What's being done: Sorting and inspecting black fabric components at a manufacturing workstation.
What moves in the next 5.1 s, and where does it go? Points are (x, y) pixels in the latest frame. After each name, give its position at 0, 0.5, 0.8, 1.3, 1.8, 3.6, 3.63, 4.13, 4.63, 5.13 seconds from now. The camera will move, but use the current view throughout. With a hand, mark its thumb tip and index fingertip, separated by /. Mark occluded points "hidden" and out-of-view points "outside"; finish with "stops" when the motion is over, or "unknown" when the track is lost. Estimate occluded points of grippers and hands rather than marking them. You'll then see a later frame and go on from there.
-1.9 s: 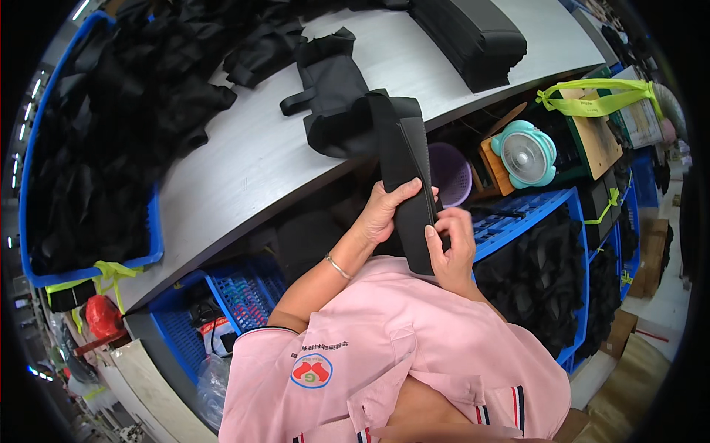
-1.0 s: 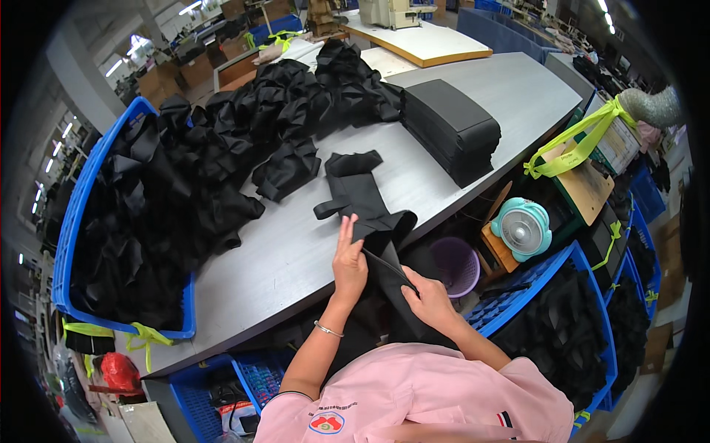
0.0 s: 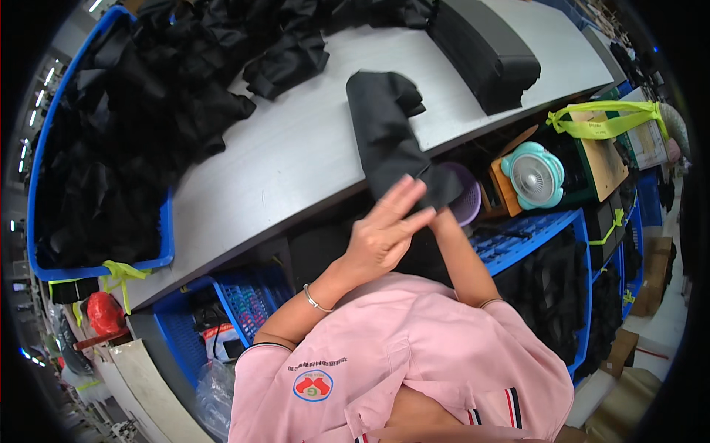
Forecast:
black fabric pouch with strap loop: (388, 135) (405, 146) (398, 151) (396, 153) (403, 140) (351, 117) (349, 116) (369, 130) (361, 178) (377, 213)
left hand: (401, 228)/(423, 211) (398, 209)/(388, 169) (389, 197)/(397, 166) (388, 205)/(393, 168) (377, 213)/(367, 172) (400, 165)/(407, 153) (398, 160)/(406, 152) (343, 162)/(342, 152) (339, 181)/(331, 169) (360, 212)/(363, 197)
right hand: (399, 191)/(392, 171) (426, 162)/(407, 147) (422, 169)/(405, 157) (420, 171)/(401, 156) (409, 168)/(404, 153) (347, 182)/(344, 166) (345, 181)/(342, 163) (359, 187)/(357, 180) (391, 244)/(387, 241) (403, 209)/(391, 197)

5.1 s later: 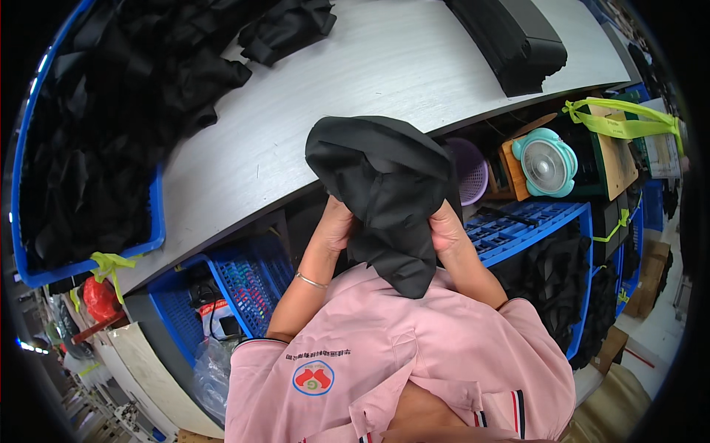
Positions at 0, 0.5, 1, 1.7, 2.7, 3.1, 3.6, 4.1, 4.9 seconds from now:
black fabric pouch with strap loop: (386, 194) (387, 187) (388, 190) (377, 181) (370, 166) (464, 203) (583, 358) hidden hidden
left hand: (365, 189)/(368, 172) (363, 186)/(362, 170) (374, 188)/(372, 173) (349, 169)/(355, 159) (342, 168)/(357, 160) (385, 177)/(385, 153) (386, 198)/(384, 185) (380, 200)/(378, 189) (223, 226)/(180, 229)
right hand: (414, 190)/(401, 175) (401, 181)/(402, 170) (408, 172)/(406, 168) (409, 204)/(402, 209) (447, 229)/(464, 210) (489, 250)/(493, 241) (567, 366)/(568, 365) (524, 263)/(530, 258) (318, 160)/(308, 157)

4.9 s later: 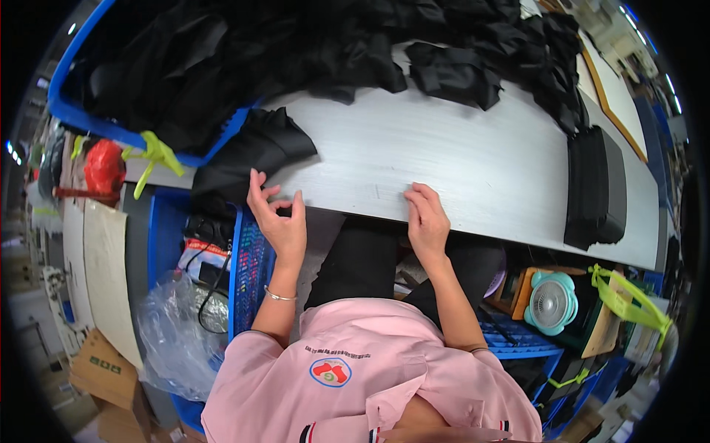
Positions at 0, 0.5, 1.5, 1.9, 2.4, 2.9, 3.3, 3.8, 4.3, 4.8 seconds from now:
black fabric pouch with strap loop: (257, 150) (261, 152) (489, 272) (477, 237) (460, 228) (467, 309) (423, 276) (405, 267) (369, 238) (406, 251)
left hand: (298, 199)/(258, 174) (224, 190)/(228, 170) (468, 342)/(473, 336) (467, 186)/(469, 193) (473, 174)/(477, 173) (445, 269)/(455, 265) (481, 208)/(489, 199) (440, 201)/(437, 184) (396, 201)/(402, 187) (428, 214)/(443, 202)
right hand: (414, 203)/(410, 195) (415, 208)/(409, 201) (495, 204)/(498, 187) (446, 258)/(446, 252) (486, 261)/(499, 249) (451, 216)/(444, 227) (418, 246)/(411, 253) (444, 252)/(453, 248) (582, 266)/(568, 284) (441, 264)/(447, 263)

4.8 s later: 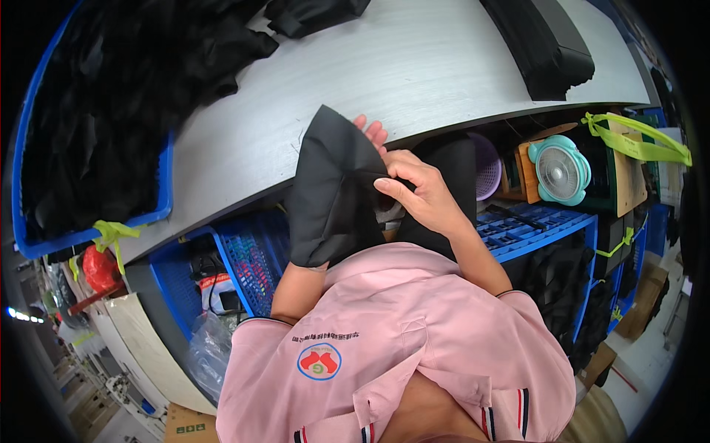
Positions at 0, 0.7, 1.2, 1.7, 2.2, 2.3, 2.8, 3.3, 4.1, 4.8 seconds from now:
black fabric pouch with strap loop: (335, 190) (364, 195) (355, 164) (350, 157) (379, 87) (379, 87) (405, 81) (417, 86) (405, 46) (414, 49)
dark gray foam insert sheet: hidden hidden hidden hidden hidden hidden hidden hidden (554, 19) (545, 7)
left hand: (342, 143)/(358, 123) (360, 173)/(367, 138) (319, 168)/(333, 145) (321, 166)/(334, 143) (328, 150)/(329, 135) (315, 125)/(309, 110) (385, 88)/(406, 93) (400, 115)/(403, 95) (360, 86)/(345, 57) (362, 127)/(345, 108)
right hand: (382, 185)/(391, 180) (388, 154)/(395, 140) (429, 134)/(424, 123) (426, 193)/(422, 187) (471, 95)/(464, 89) (446, 132)/(435, 130) (450, 113)/(426, 104) (476, 108)/(443, 96) (448, 89)/(457, 71) (558, 33)/(560, 39)

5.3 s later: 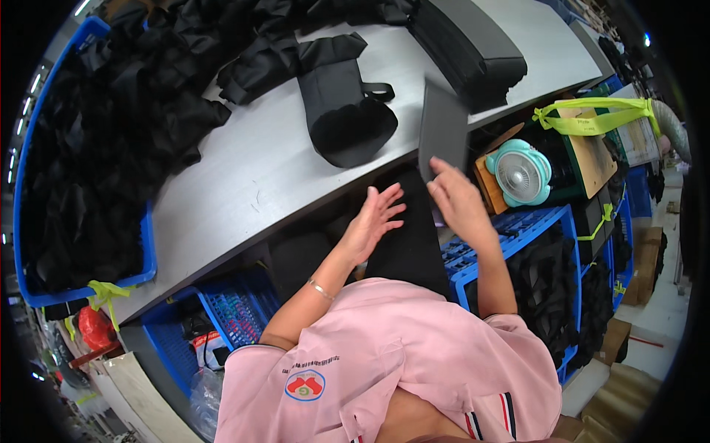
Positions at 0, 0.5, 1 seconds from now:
dark gray foam insert sheet: (443, 131) (423, 218) (381, 206)
left hand: (371, 188)/(398, 188) (401, 206)/(442, 212) (395, 214)/(393, 194)
right hand: (433, 186)/(438, 186) (425, 275)/(425, 277) (431, 264)/(435, 260)

